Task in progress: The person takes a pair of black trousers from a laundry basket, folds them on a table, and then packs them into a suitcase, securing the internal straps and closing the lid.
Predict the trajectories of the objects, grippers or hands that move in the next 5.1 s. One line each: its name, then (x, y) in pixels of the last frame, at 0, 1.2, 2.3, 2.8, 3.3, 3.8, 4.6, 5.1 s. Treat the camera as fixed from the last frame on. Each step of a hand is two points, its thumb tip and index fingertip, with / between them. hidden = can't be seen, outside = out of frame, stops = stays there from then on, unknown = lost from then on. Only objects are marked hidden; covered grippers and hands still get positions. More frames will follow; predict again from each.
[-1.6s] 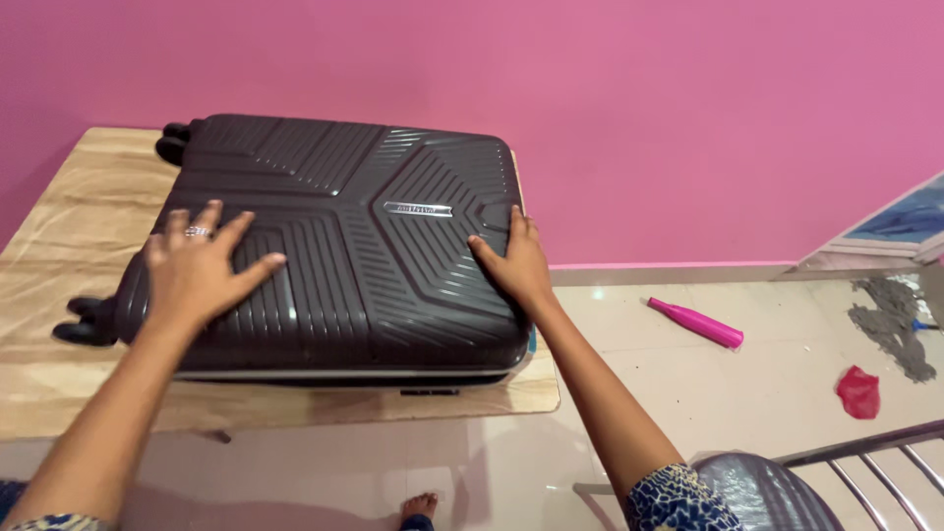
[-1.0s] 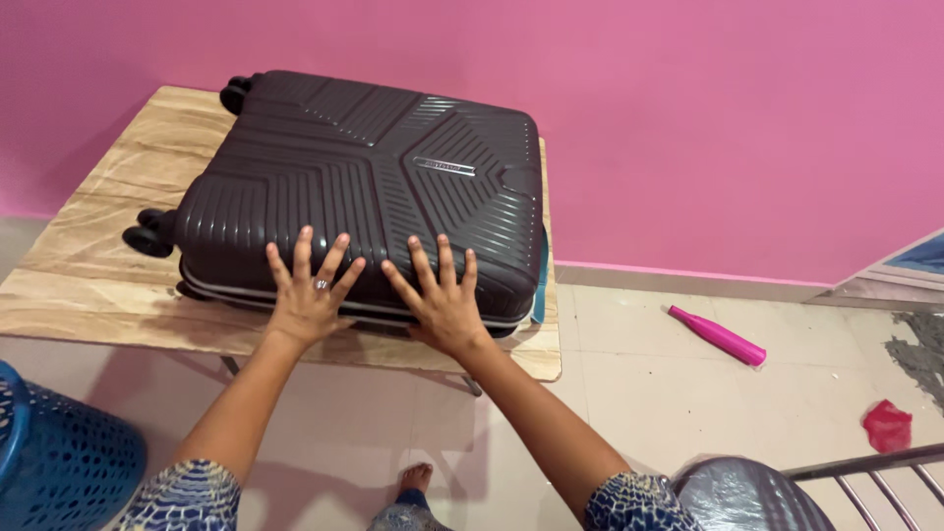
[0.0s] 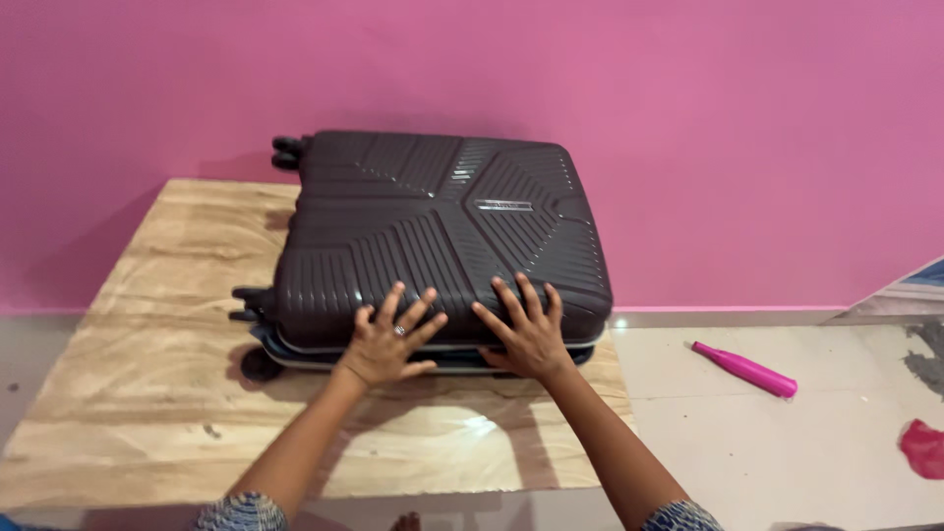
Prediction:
dark hard-shell suitcase: (440, 248) (476, 200) (476, 176) (459, 196) stops
blue buckle strap: hidden (336, 294) (336, 294) (336, 294) (313, 330) (274, 265) (420, 241) (423, 240)
blue buckle strap: (614, 315) (614, 315) (614, 315) (614, 315) (615, 327) (639, 277) (526, 246) (518, 243)
left hand: (434, 362)/(443, 314) (424, 136)/(417, 111) (415, 56)/outside (379, 238)/(363, 217) (330, 320)/(328, 331) (265, 253)/(269, 252) (450, 292)/(448, 275) (449, 297)/(439, 276)
right hand: (477, 355)/(472, 305) (546, 138)/(537, 92) (543, 67)/(550, 10) (594, 251)/(608, 256) (604, 331)/(596, 347) (651, 262)/(638, 260) (493, 278)/(508, 235) (425, 261)/(427, 266)

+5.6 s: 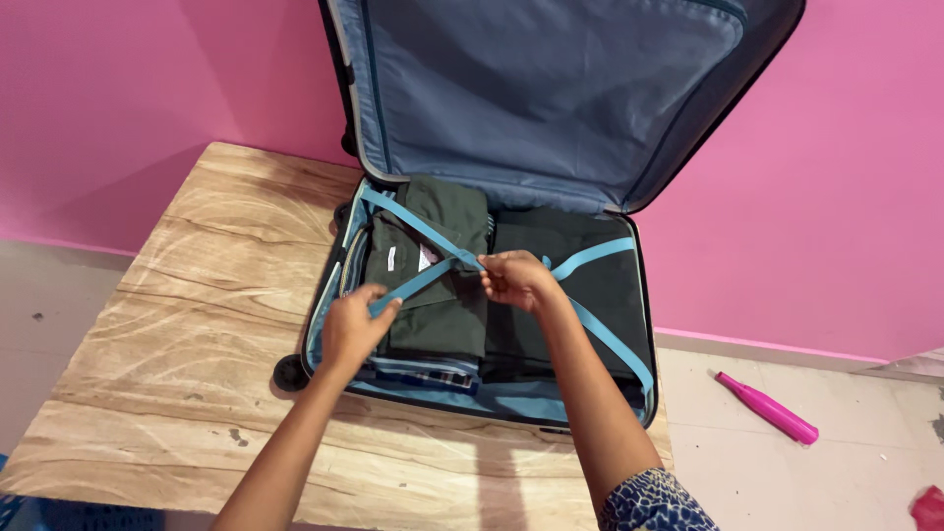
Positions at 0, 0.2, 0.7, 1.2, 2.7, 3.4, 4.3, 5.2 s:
blue buckle strap: (562, 274) (562, 274) (555, 266) (556, 258) (530, 266) (529, 273) stops
left hand: (402, 304)/(387, 294) (442, 280)/(443, 244) (466, 271)/(466, 269) (468, 278)/(468, 267) (476, 278)/(473, 262) (469, 282)/(470, 269) (445, 288)/(440, 243) outside/(405, 19)
right hand: (481, 255)/(482, 265) (478, 259)/(486, 268) (534, 297)/(552, 254) (527, 276)/(539, 268) (492, 269)/(486, 266) (496, 281)/(489, 280) (534, 310)/(543, 259) outside

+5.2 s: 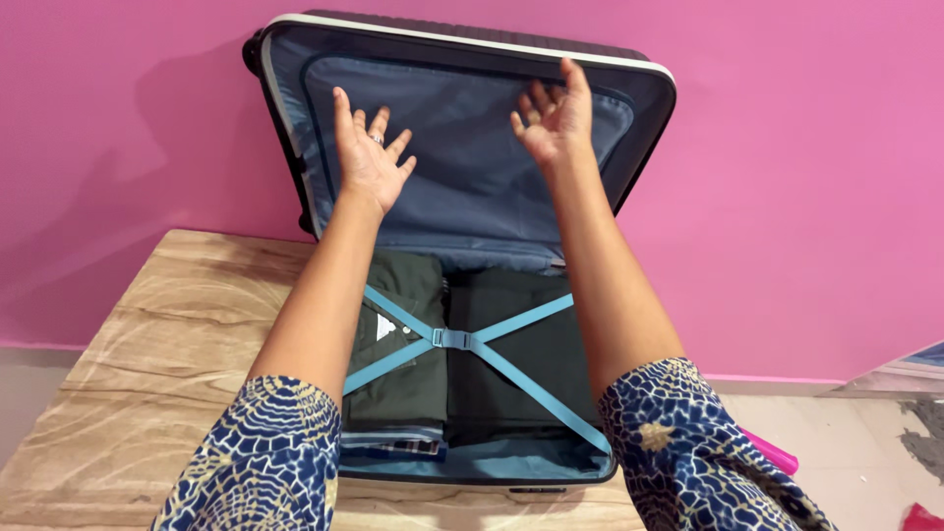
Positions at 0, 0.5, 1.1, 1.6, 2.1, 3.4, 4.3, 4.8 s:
dark hard-shell suitcase: (454, 258) (465, 250) (467, 263) (460, 304) (427, 286) (416, 289) (402, 289) (403, 291)
left hand: (334, 93)/(358, 110) (317, 35)/(359, 30) (303, 161)/(356, 134) (304, 276)/(339, 233) (241, 367)/(279, 317) (532, 273)/(522, 247) (575, 278)/(561, 221) (576, 289)/(566, 262)

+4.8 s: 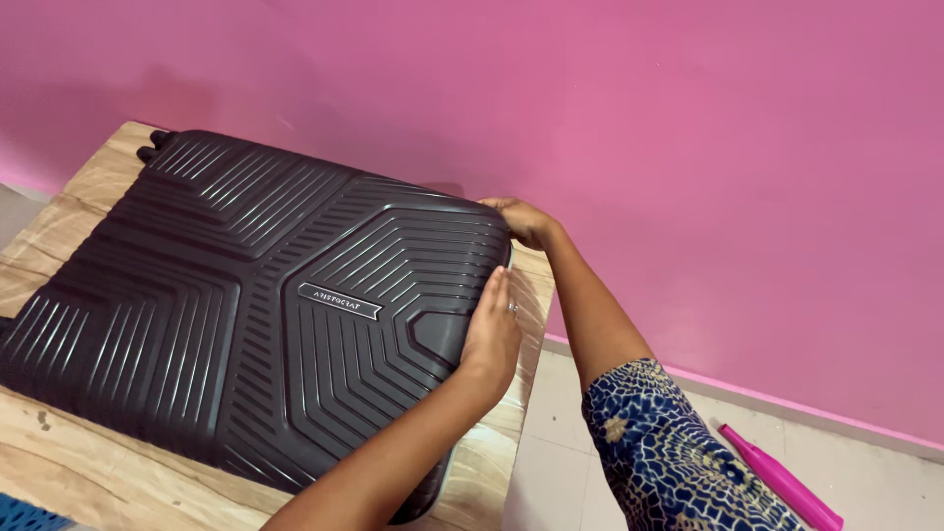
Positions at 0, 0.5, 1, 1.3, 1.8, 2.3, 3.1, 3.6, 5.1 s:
dark hard-shell suitcase: (265, 310) (270, 316) (264, 311) (251, 315) (260, 317) (260, 318) (246, 340) (247, 356) (235, 331)
left hand: (500, 346)/(505, 305) (502, 359)/(513, 314) (482, 381)/(487, 334) (486, 358)/(491, 313) (496, 344)/(500, 298) (494, 352)/(495, 313) outside/(457, 481) outside (330, 529)/(361, 487)
right hand: (478, 210)/(468, 211) (491, 224)/(478, 223) (494, 247)/(479, 250) (496, 257)/(483, 250) (519, 259)/(505, 253) (524, 304)/(512, 290) (476, 391)/(483, 368) (472, 418)/(471, 397) (508, 356)/(497, 350)

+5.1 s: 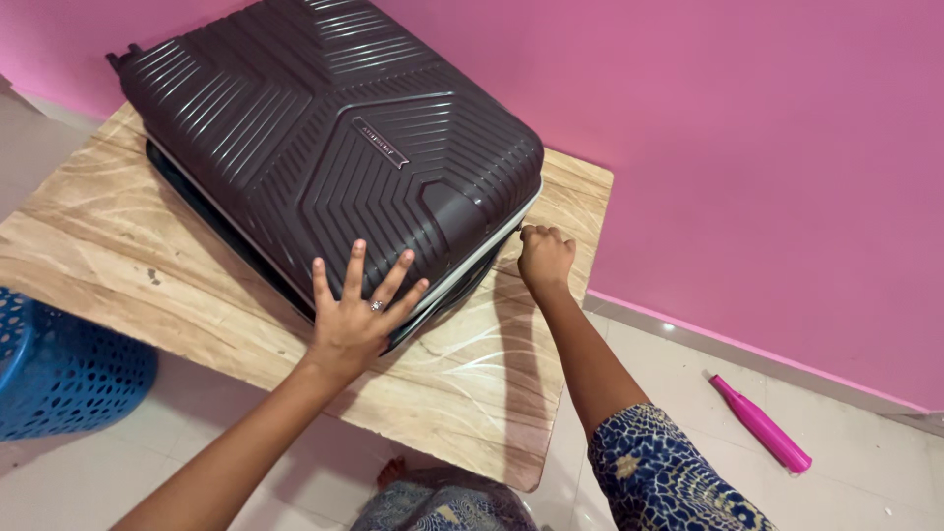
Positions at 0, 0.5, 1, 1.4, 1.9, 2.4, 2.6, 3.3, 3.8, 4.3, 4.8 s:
dark hard-shell suitcase: (332, 162) (339, 166) (320, 165) (308, 167) (311, 167) (311, 176) (327, 161) (333, 137) (321, 135) (317, 140) (298, 131)
left hand: (393, 317)/(425, 280) (401, 316)/(421, 283) (398, 323)/(420, 289) (383, 331)/(407, 304) (370, 361)/(412, 325) (348, 356)/(378, 337) (391, 346)/(436, 311) (410, 292)/(439, 216) (409, 285)/(436, 206) (391, 299)/(422, 238) (386, 266)/(414, 262)
right hand: (535, 243)/(526, 239) (536, 244)/(529, 244) (506, 279)/(496, 277) (467, 314)/(456, 311) (447, 335)/(439, 326) (453, 332)/(445, 326) (498, 305)/(481, 297) (513, 284)/(509, 279) (473, 315)/(474, 312) (452, 327)/(456, 319) (431, 322)/(432, 325)

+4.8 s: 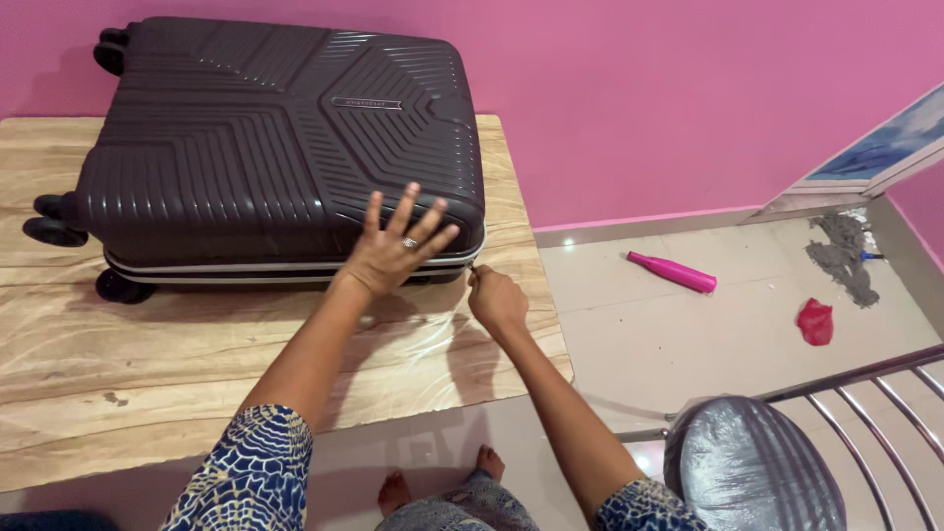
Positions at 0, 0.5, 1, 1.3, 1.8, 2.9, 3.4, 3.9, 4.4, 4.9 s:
dark hard-shell suitcase: (291, 152) (302, 156) (307, 155) (309, 145) (300, 150) (327, 163) (337, 151) (328, 154) (328, 147) (315, 132)
left hand: (424, 245)/(460, 223) (428, 232)/(465, 214) (423, 268)/(444, 239) (431, 244)/(442, 271) (439, 269)/(435, 278) (243, 285)/(244, 289) (270, 290)/(270, 297) (218, 296)/(216, 301) (197, 286)/(188, 288) (162, 234)/(164, 228)
right hand: (478, 279)/(476, 283) (485, 274)/(485, 273) (451, 289)/(451, 287) (436, 279)/(446, 290) (464, 263)/(476, 238) (382, 249)/(388, 257) (436, 241)/(442, 245) (195, 250)/(190, 241) (132, 226)/(177, 211) (128, 221)/(158, 210)

